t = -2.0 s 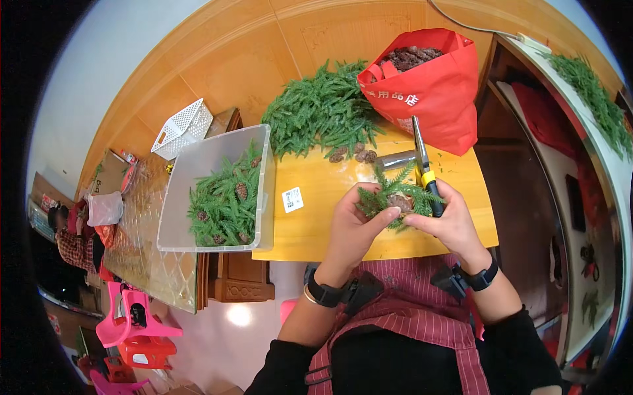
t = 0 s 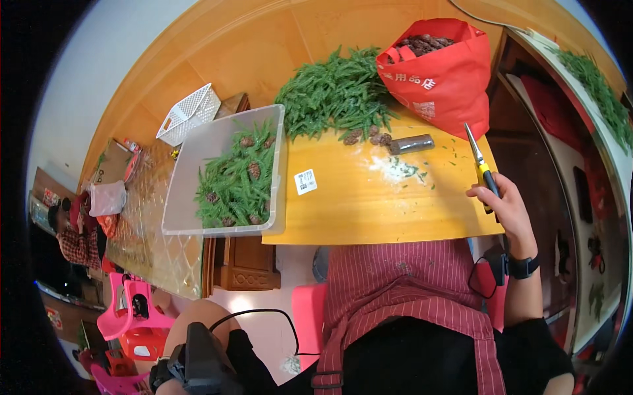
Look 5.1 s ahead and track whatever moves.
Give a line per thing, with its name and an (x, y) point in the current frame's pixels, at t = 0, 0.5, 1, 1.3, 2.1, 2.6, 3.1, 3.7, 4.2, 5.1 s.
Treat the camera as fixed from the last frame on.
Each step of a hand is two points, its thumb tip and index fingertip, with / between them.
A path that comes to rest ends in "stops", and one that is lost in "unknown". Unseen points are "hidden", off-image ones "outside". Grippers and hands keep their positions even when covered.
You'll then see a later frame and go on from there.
yellow and black pliers: (483, 168) (489, 177) (476, 186) (466, 176) (434, 142) stops
green artificial pine sprigs: hidden hidden hidden hidden hidden hidden (361, 63) (363, 116) (362, 129) (364, 140)
right hand: (478, 193)/(479, 194) (484, 198)/(486, 198) (481, 204)/(490, 201) (472, 198)/(479, 191) (425, 136)/(424, 121) (368, 105)/(363, 91) (364, 76)/(362, 73) (378, 117)/(377, 119) (378, 128)/(386, 132) (379, 126)/(371, 114)

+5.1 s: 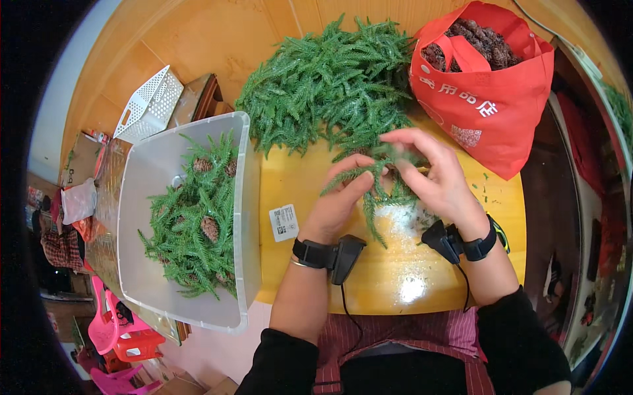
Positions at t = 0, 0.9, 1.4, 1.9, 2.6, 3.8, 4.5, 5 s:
green artificial pine sprigs: (374, 180) (375, 182) (376, 159) (385, 162) (375, 180) (379, 201) (381, 200) (376, 189)
left hand: (365, 177)/(364, 156) (368, 184)/(366, 159) (366, 170)/(330, 137) (377, 178)/(373, 154) (353, 165)/(361, 149) (366, 183)/(377, 168) (368, 185)/(377, 169) (364, 179)/(374, 161)
right hand: (401, 165)/(390, 143) (403, 159)/(403, 143) (403, 164)/(398, 141) (403, 153)/(398, 140) (400, 175)/(395, 140) (395, 224)/(377, 169) (391, 224)/(377, 175) (397, 184)/(388, 161)

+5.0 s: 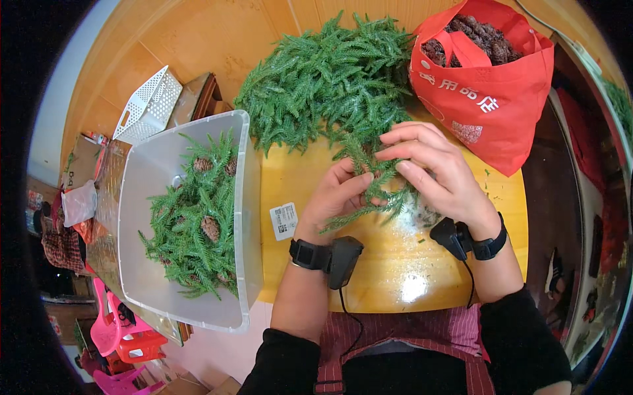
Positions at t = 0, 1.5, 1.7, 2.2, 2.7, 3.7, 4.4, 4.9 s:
yellow and black pliers: hidden hidden hidden hidden hidden (475, 208) (498, 237) (456, 265)
green artificial pine sprigs: (378, 186) (375, 173) (376, 174) (375, 177) (389, 196) (427, 268) (435, 270) (444, 283)
left hand: (366, 176)/(375, 158) (377, 177)/(376, 163) (380, 181)/(380, 164) (380, 179)/(377, 167) (393, 196)/(392, 183) (408, 273)/(415, 272) (418, 271)/(421, 268) (431, 282)/(427, 287)
right hand: (399, 180)/(389, 157) (407, 180)/(414, 173) (402, 177)/(409, 167) (404, 172)/(400, 163) (426, 187)/(423, 180) (473, 241)/(487, 216) (492, 287)/(489, 281) (471, 303)/(476, 295)

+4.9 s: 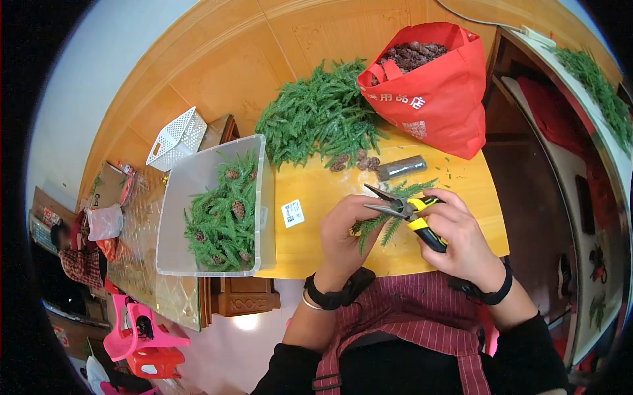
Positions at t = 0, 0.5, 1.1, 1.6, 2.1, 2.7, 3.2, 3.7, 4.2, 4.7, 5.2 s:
yellow and black pliers: (409, 212) (408, 216) (405, 215) (440, 202) (449, 200) hidden hidden (464, 171) stops
green artificial pine sprigs: (390, 212) (389, 216) (387, 218) (370, 208) (320, 202) (308, 204) stops
small brown pine cone: (339, 164) (339, 164) (339, 164) (339, 164) (339, 164) hidden hidden hidden hidden hidden (342, 115)
left hand: (385, 218)/(375, 213) (382, 224)/(374, 223) (380, 223)/(377, 216) (359, 219)/(356, 210) (340, 228)/(330, 207) (346, 168)/(341, 161) (345, 167)/(345, 160) (360, 159)/(355, 156) (345, 153)/(341, 155) (339, 145)/(340, 147) (341, 124)/(336, 111)
right hand: (427, 239)/(426, 227) (421, 243)/(430, 231) (418, 241)/(429, 235) (454, 223)/(464, 216) (466, 230)/(472, 218) (381, 163)/(381, 161) (383, 164)/(386, 160) (385, 157)/(385, 154) (371, 152)/(371, 150) (373, 157)/(372, 153) (413, 102)/(418, 98)

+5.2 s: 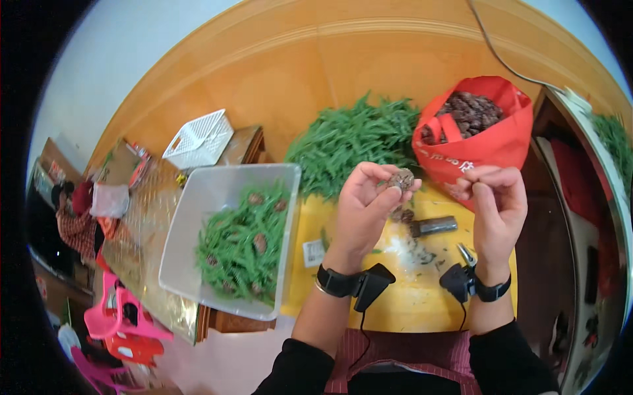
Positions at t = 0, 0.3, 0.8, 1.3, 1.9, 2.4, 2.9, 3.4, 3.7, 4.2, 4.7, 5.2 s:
small brown pine cone: (401, 181) (427, 171) (433, 180) (430, 182) (431, 185) (424, 182) (425, 181) (424, 181) (424, 179) (423, 182) (422, 187) (429, 192)
thin brown wire: (465, 180) (463, 185) (449, 183) (447, 185) (444, 183) (436, 186) (440, 181) (447, 181) (438, 178) (439, 180) (438, 184) (443, 188)
left hand: (396, 188)/(393, 171) (426, 184)/(423, 156) (435, 199)/(425, 165) (422, 184)/(419, 167) (417, 181)/(418, 173) (410, 171)/(413, 170) (408, 166)/(415, 166) (410, 165)/(417, 165) (407, 164)/(414, 164) (408, 165)/(417, 169) (409, 171)/(415, 175) (416, 181)/(420, 179)
right hand: (476, 183)/(482, 181) (471, 190)/(480, 189) (452, 189)/(464, 186) (448, 192)/(461, 190) (448, 189)/(454, 185) (438, 193)/(448, 191) (441, 186)/(441, 176) (442, 182)/(441, 176) (442, 180)/(444, 179) (443, 182)/(447, 181) (442, 187)/(446, 183) (449, 189)/(449, 181)

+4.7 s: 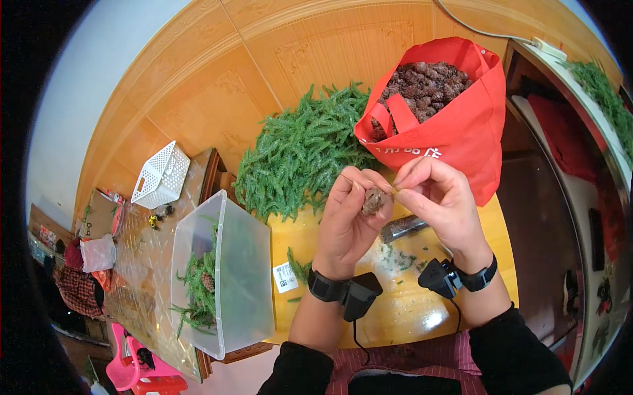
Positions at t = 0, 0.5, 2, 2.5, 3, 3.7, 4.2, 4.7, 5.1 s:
small brown pine cone: (373, 201) (382, 206) (397, 229) (402, 221) (398, 218) (395, 214) (389, 211) (390, 209) (394, 214)
thin brown wire: (395, 191) (400, 198) (391, 212) (406, 199) (403, 196) (415, 206) (411, 194) (411, 189) (413, 200)
left hand: (351, 184)/(361, 186) (362, 197)/(369, 191) (391, 226)/(406, 210) (400, 219)/(403, 198) (391, 218)/(388, 206) (403, 234)/(391, 206) (398, 222)/(391, 201) (397, 221)/(390, 197) (400, 226)/(396, 204)
right hand: (400, 193)/(405, 188) (408, 198)/(406, 188) (405, 240)/(378, 185) (413, 248)/(396, 192) (409, 233)/(400, 192) (410, 222)/(402, 201) (406, 213)/(401, 198) (413, 197)/(405, 194) (423, 196)/(413, 191)

